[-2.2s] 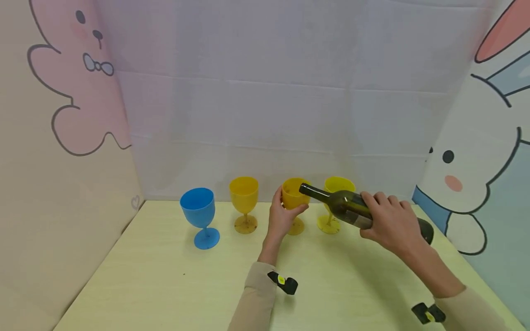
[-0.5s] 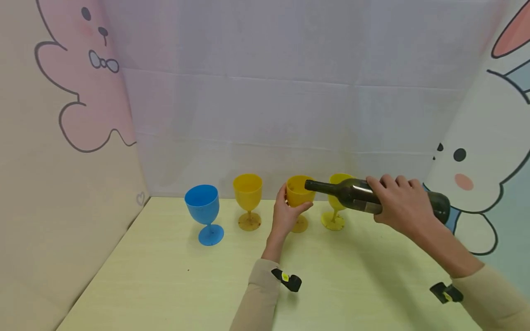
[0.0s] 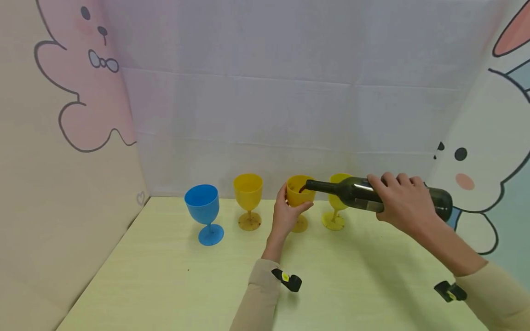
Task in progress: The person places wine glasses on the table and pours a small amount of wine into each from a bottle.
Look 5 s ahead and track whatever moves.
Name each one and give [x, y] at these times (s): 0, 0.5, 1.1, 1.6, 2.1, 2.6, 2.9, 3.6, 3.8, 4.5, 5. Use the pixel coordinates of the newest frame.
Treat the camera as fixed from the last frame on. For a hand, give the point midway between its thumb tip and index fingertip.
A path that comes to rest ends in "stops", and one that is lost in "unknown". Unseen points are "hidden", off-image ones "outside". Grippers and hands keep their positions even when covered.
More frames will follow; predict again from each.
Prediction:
dark green wine bottle: [378, 197] [380, 196] [379, 195] [379, 194] [378, 196] [377, 201] [376, 206] [374, 213] [371, 215] [362, 216] [360, 216]
right hand: [373, 199] [377, 198] [376, 198] [375, 198] [374, 198] [373, 202] [371, 207] [370, 215] [367, 217] [360, 218] [356, 217]

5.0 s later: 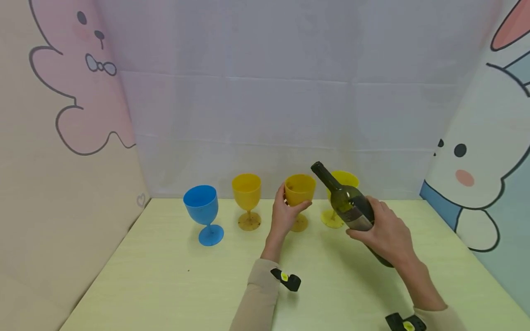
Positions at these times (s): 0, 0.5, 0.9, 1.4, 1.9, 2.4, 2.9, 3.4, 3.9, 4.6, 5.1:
left hand: [298, 190] [298, 190] [298, 189] [297, 190] [296, 188] [294, 179] [284, 171] [253, 168] [247, 174] [244, 180] [245, 183]

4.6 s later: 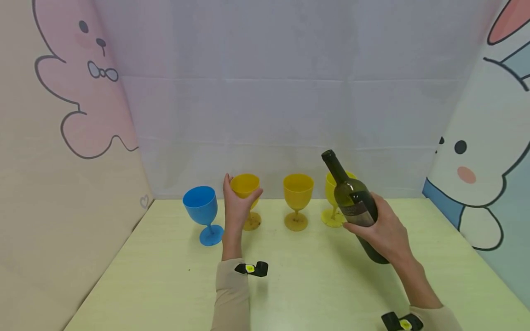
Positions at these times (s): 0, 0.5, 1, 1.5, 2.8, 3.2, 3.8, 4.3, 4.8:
dark green wine bottle: [359, 207] [360, 207] [359, 208] [358, 208] [339, 200] [331, 190] [318, 180] [313, 179] [310, 177]
right hand: [355, 209] [354, 209] [354, 209] [353, 210] [335, 204] [326, 193] [315, 183] [310, 182] [306, 179]

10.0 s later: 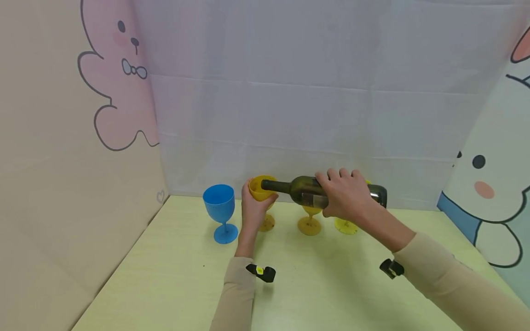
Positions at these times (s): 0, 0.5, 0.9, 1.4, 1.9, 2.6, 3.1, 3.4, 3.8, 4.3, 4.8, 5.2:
dark green wine bottle: [324, 193] [325, 197] [327, 199] [326, 204] [327, 206] [326, 210] [330, 211] [332, 211] [338, 209] [339, 209] [343, 207] [346, 206]
left hand: [263, 186] [262, 187] [263, 186] [262, 187] [262, 186] [265, 182] [263, 181] [253, 178] [236, 179] [217, 183] [205, 191] [207, 194]
right hand: [319, 197] [320, 200] [323, 202] [322, 204] [325, 206] [321, 214] [325, 214] [328, 214] [334, 212] [335, 211] [338, 210] [342, 209]

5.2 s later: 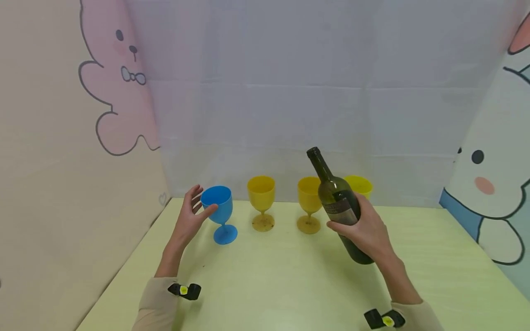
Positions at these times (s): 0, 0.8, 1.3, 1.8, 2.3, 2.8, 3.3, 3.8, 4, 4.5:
dark green wine bottle: [342, 205] [347, 203] [348, 203] [348, 203] [349, 202] [342, 194] [323, 182] [303, 176] [296, 175] [285, 178]
right hand: [338, 208] [342, 206] [344, 206] [344, 206] [343, 205] [337, 197] [319, 186] [300, 178] [294, 177] [282, 179]

